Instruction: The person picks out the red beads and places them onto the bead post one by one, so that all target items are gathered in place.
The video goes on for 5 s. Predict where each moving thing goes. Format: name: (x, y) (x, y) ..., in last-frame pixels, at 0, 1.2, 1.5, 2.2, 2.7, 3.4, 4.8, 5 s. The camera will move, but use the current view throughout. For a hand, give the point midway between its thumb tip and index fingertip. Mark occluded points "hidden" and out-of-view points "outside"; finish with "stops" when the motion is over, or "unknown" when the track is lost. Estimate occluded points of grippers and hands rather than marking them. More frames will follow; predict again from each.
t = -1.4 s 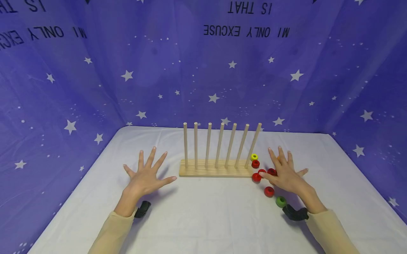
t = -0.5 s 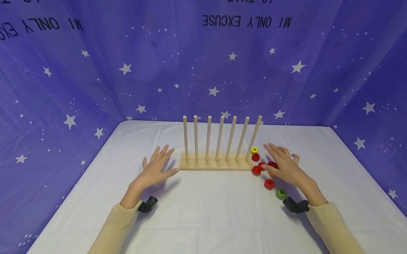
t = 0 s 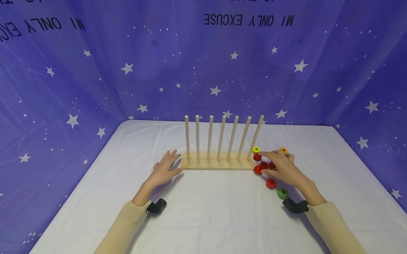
red wooden bead: (258, 170) (258, 170) (257, 169) (258, 167) (259, 165) (261, 160) (267, 139) (268, 136)
right hand: (260, 163) (256, 172) (256, 172) (257, 169) (257, 167) (260, 163) (265, 141) (264, 137)

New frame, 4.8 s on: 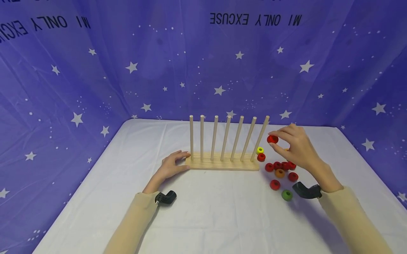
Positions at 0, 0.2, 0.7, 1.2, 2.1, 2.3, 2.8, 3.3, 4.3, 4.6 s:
red wooden bead: (273, 140) (274, 137) (276, 126) (275, 118) (269, 115) (268, 115) (266, 117) (267, 117) (263, 128) (262, 132)
right hand: (270, 142) (270, 138) (275, 128) (274, 119) (267, 115) (268, 116) (265, 118) (265, 118) (262, 130) (261, 134)

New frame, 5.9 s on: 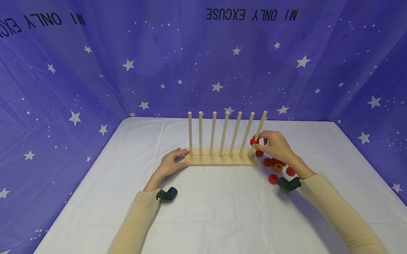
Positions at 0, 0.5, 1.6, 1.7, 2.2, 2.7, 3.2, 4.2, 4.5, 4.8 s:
red wooden bead: (254, 142) (253, 146) (251, 153) stops
right hand: (254, 144) (253, 148) (250, 155) (250, 155) (250, 157) (253, 155) (257, 151) (259, 153) stops

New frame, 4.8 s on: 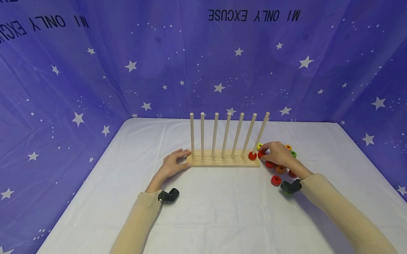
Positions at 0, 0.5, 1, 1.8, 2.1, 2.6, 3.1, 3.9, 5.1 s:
red wooden bead: (261, 155) (262, 154) (266, 148) (270, 140) (271, 135) (276, 123) (277, 115) (272, 111) (266, 118)
right hand: (260, 156) (261, 155) (265, 149) (269, 141) (271, 135) (275, 123) (277, 115) (270, 110) (264, 118)

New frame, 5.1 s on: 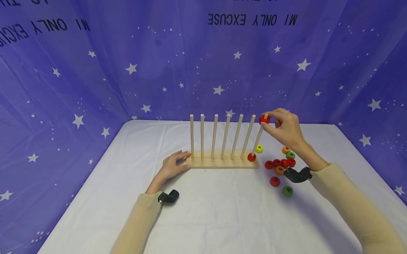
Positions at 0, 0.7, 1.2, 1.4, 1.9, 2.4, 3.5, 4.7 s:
red wooden bead: (265, 119) (263, 123) (262, 127) (262, 128) (260, 134) (258, 139) (254, 149) (253, 153)
right hand: (263, 120) (262, 125) (260, 128) (260, 130) (259, 136) (257, 142) (254, 151) (254, 156)

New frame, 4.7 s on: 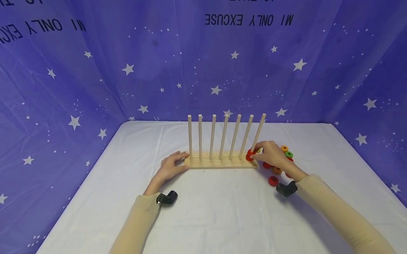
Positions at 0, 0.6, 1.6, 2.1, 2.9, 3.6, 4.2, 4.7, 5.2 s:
red wooden bead: (267, 166) (267, 166) (267, 166) (268, 164) (267, 157) (268, 145) (269, 138) (269, 132) (271, 124)
right hand: (252, 155) (261, 157) (268, 164) (267, 165) (266, 158) (267, 145) (269, 139) (269, 133) (270, 125)

